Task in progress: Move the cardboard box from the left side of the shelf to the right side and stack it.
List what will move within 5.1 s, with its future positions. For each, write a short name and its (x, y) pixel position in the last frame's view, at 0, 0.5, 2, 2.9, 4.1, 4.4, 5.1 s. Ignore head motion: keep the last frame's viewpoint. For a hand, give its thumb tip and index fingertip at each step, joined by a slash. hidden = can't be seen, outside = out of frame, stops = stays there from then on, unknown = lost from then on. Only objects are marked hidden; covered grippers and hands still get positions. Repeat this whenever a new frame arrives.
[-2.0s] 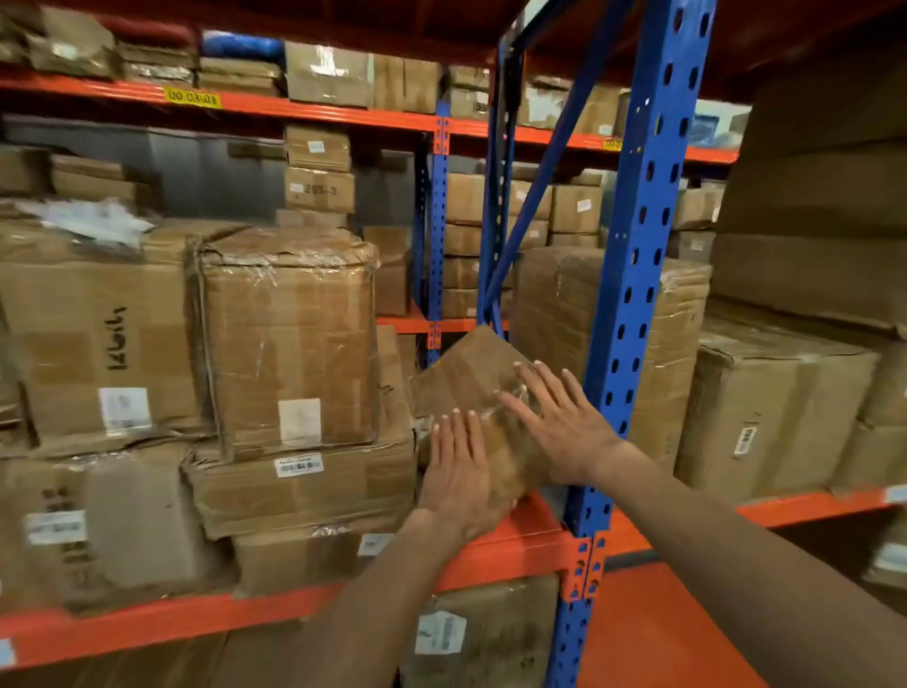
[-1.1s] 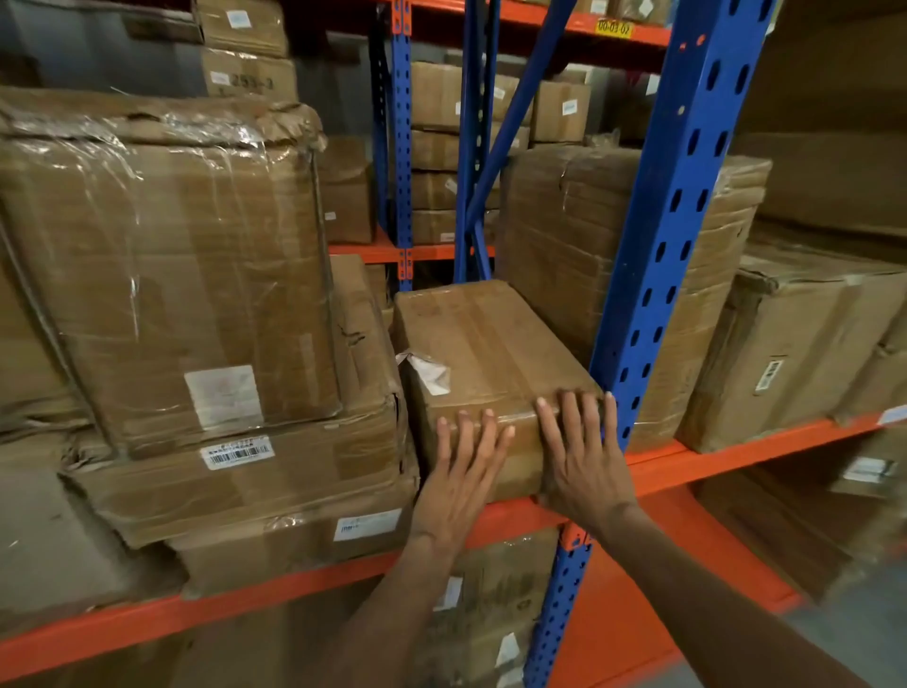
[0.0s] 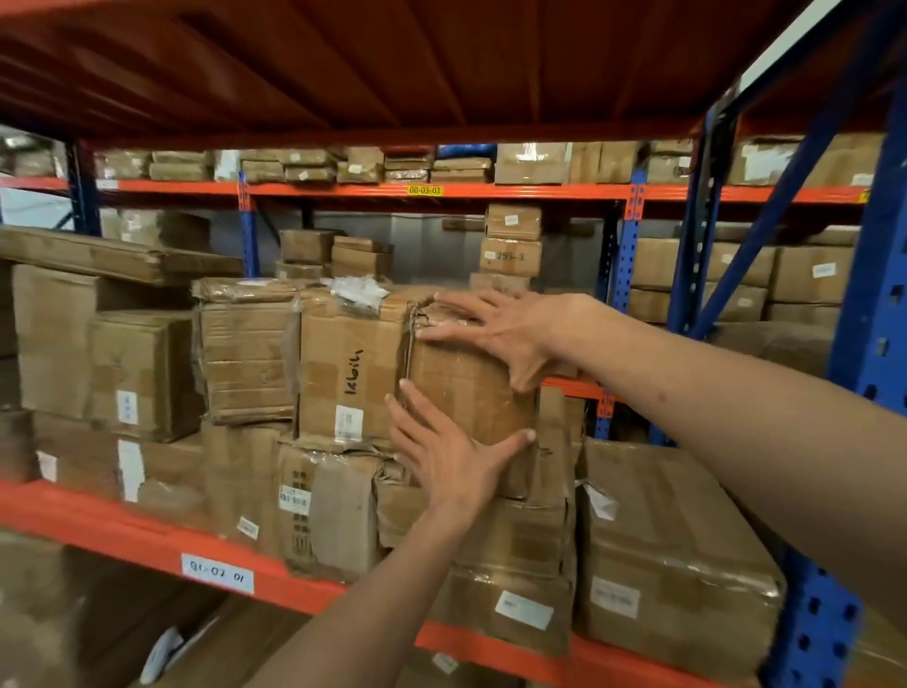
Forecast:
glossy tape-wrapped cardboard box: (475, 397) (521, 390) (678, 479) stops
cardboard box marked 'lebih': (351, 369) (351, 369) (351, 369) (360, 368) (418, 363) (492, 345) (728, 381)
left hand: (536, 431)/(402, 382) (569, 457)/(465, 359) (618, 532)/(621, 421) (400, 386)/(292, 338) (395, 390)/(375, 343) (461, 359)/(446, 310) (692, 394)/(661, 306)
right hand: (516, 387)/(420, 324) (581, 406)/(472, 322) (707, 572)/(725, 435) (426, 381)/(411, 290) (442, 368)/(486, 336) (528, 344)/(580, 317) (753, 405)/(845, 430)

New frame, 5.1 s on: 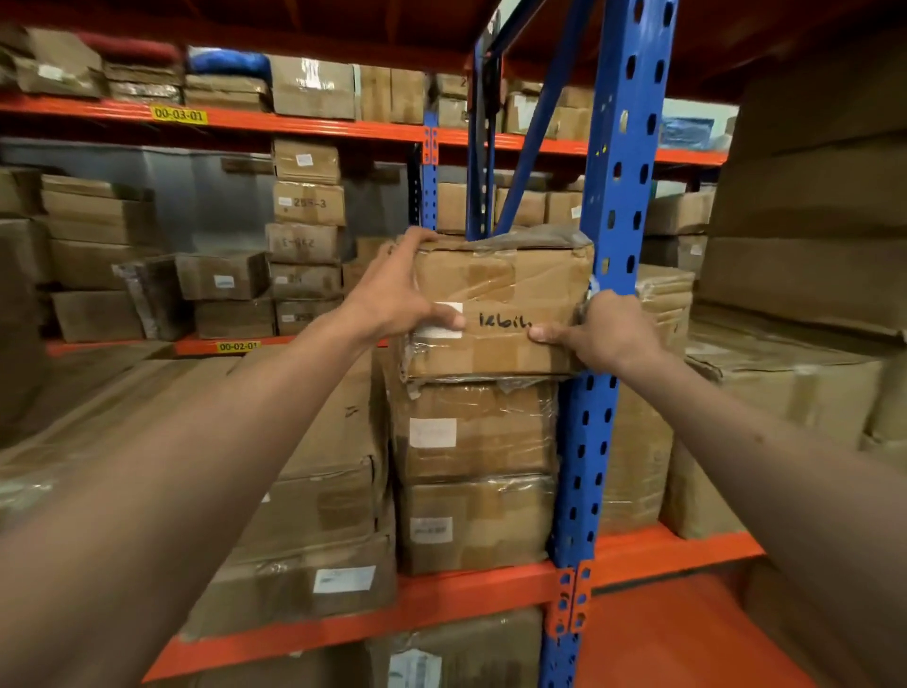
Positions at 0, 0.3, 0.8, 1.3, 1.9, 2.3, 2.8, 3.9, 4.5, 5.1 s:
cardboard box marked 'lebih': (496, 309) (484, 306) (482, 306) (529, 297) stops
wrinkled cardboard box: outside outside outside outside outside outside outside (255, 391) (170, 396) outside
left hand: (470, 327)/(438, 240) (468, 319)/(438, 248) (445, 326)/(389, 222) (2, 344)/outside outside outside outside (223, 398)/(251, 315) (214, 404)/(205, 300) outside
right hand: (522, 329)/(586, 339) (518, 327)/(583, 313) (507, 314)/(561, 318) (131, 341)/(154, 257) outside outside outside (333, 406)/(373, 421) (323, 398)/(382, 387) outside

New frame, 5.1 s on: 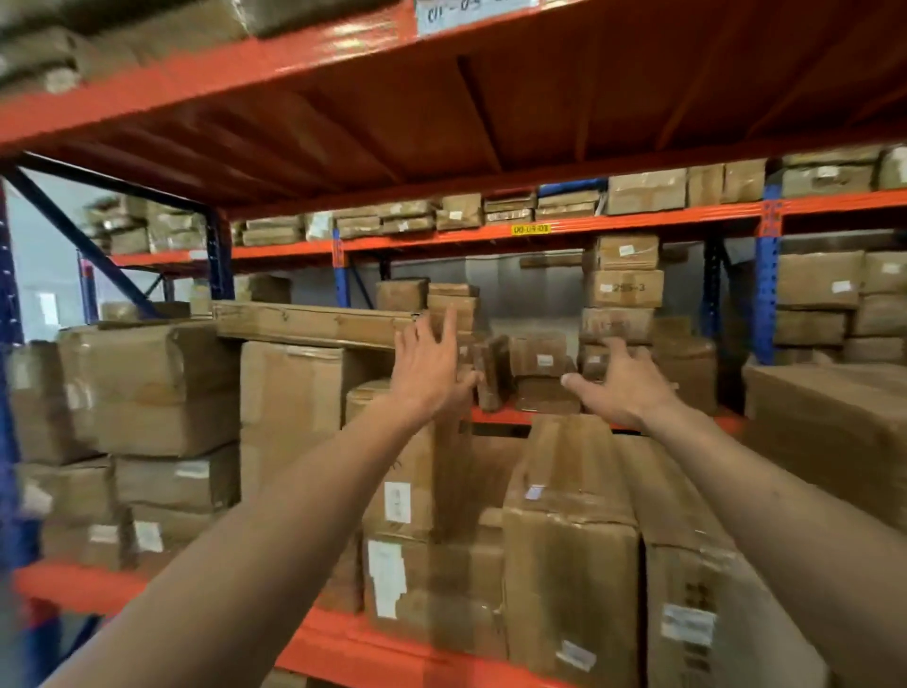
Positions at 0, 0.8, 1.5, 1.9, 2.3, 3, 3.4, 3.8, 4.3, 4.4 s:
long flat cardboard box: (323, 325) (345, 320) (355, 321) (366, 328) (355, 327) (503, 311) (804, 331) outside outside outside
left hand: (483, 366)/(447, 297) (401, 350)/(394, 310) (407, 358)/(404, 294) (361, 366)/(366, 308) (364, 325)/(323, 300) (486, 301)/(470, 294) (732, 329)/(707, 316) outside outside outside
right hand: (563, 377)/(606, 343) (447, 369)/(466, 305) (430, 353)/(441, 305) (422, 337)/(452, 312) (398, 332)/(419, 312) (548, 303)/(578, 289) (835, 322)/(873, 307) outside outside outside

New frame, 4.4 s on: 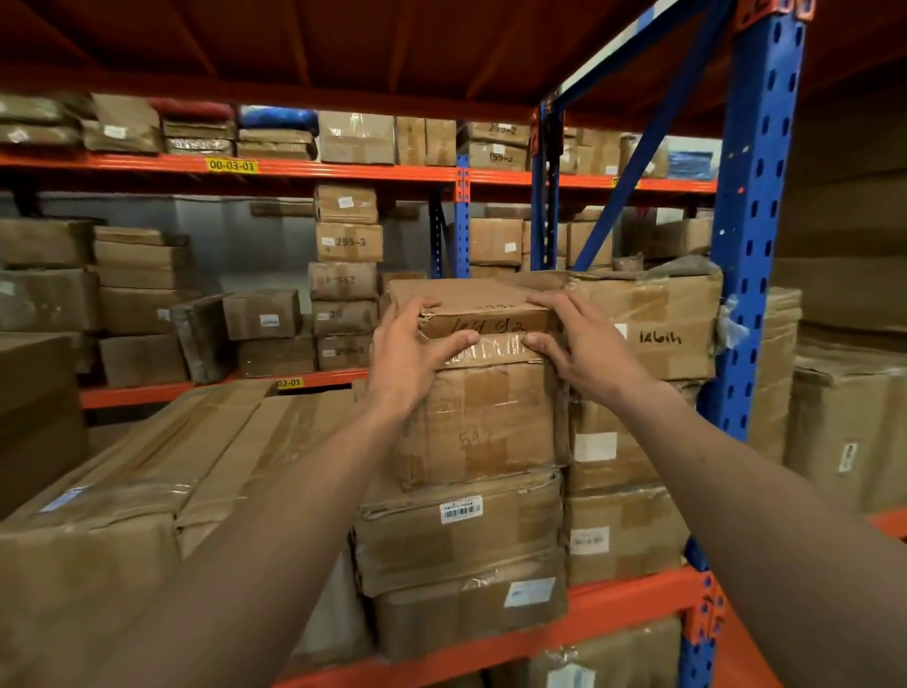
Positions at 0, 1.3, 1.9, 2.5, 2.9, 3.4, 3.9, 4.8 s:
long flat cardboard box: (482, 323) hidden (537, 304) stops
cardboard box marked '54R': (35, 414) outside outside outside outside (6, 404) (295, 433) (292, 416)
left hand: (476, 331)/(444, 302) outside outside outside outside outside (197, 444)/(191, 376) (192, 449)/(198, 355)
right hand: (529, 334)/(530, 296) outside outside outside outside outside (305, 451)/(347, 364) (324, 431)/(348, 367)

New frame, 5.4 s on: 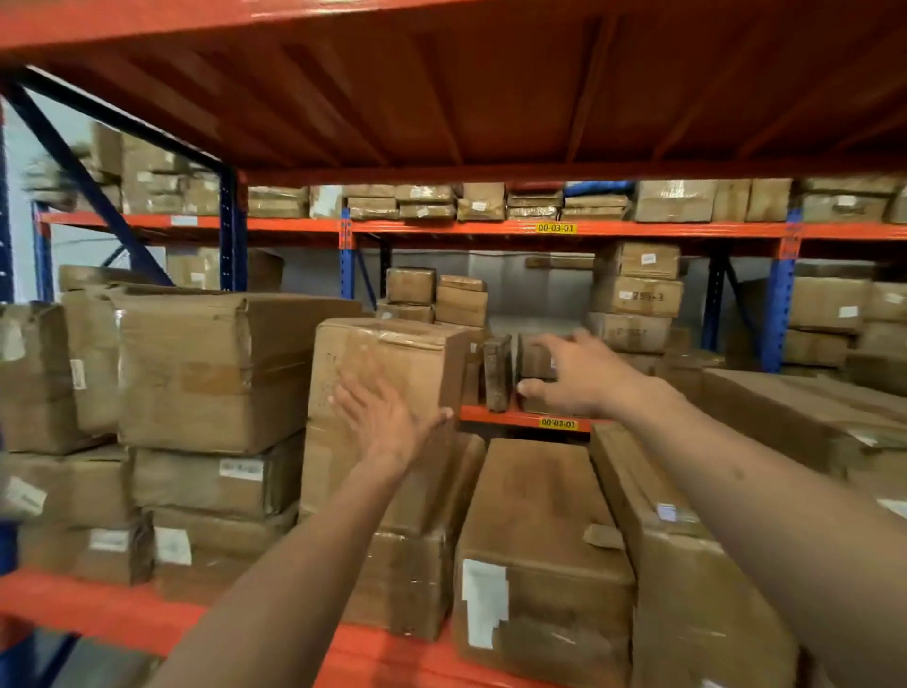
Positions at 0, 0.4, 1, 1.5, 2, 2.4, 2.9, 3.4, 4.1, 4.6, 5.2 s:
large light-brown cardboard box: (385, 418) (371, 420) (462, 433) (502, 462) (506, 460) (503, 456) (511, 459) (443, 445) stops
cardboard box marked '28': (213, 369) (213, 369) (213, 369) (213, 369) (213, 369) (213, 369) (213, 369) (172, 367) (246, 347) (324, 427) (336, 434)
left hand: (453, 407)/(356, 352) (387, 426)/(314, 333) (498, 455)/(530, 360) (489, 437)/(470, 355) (478, 448)/(477, 397) (480, 451)/(474, 397) (415, 455)/(422, 394) (179, 397)/(110, 355) (238, 371)/(213, 311) (301, 435)/(332, 353) (314, 450)/(349, 375)
right hand: (516, 385)/(531, 338) (396, 390)/(405, 321) (528, 448)/(579, 426) (553, 442)/(610, 384) (541, 444)/(584, 409) (537, 447)/(586, 409) (517, 425)/(555, 426) (195, 332)/(265, 266) (245, 336)/(321, 299) (339, 459)/(385, 459) (354, 438)/(402, 370)

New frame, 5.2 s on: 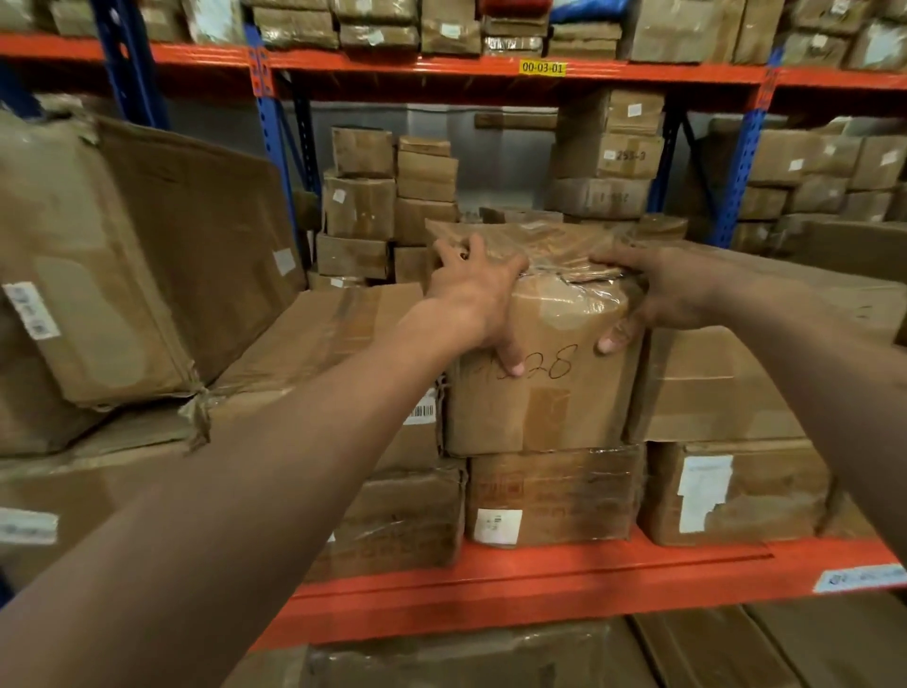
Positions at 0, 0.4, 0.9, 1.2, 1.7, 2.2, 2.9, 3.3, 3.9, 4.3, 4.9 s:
cardboard box marked '28': (539, 348) (544, 350) (525, 372) (525, 372) (525, 372) (525, 372) (525, 372) (525, 372) (525, 372) hidden hidden
narrow cardboard box with small barcode label: (128, 262) (128, 262) (75, 243) (19, 248) (45, 232) (279, 293) (291, 312) (305, 309) (281, 313) stops
left hand: (523, 373)/(518, 263) (505, 378)/(517, 253) (208, 292)/outside (193, 307)/outside (209, 337)/(21, 240) (282, 375)/(305, 234) (261, 350)/(268, 266) (260, 349)/(251, 256) (3, 340)/outside (54, 385)/outside (20, 447)/outside
right hand: (596, 349)/(588, 250) (605, 346)/(593, 253) (326, 230)/(260, 108) (22, 235)/outside (89, 246)/outside (365, 320)/(398, 246) (348, 330)/(389, 255) (350, 322)/(388, 254) (166, 310)/(170, 184) outside outside/(24, 224)

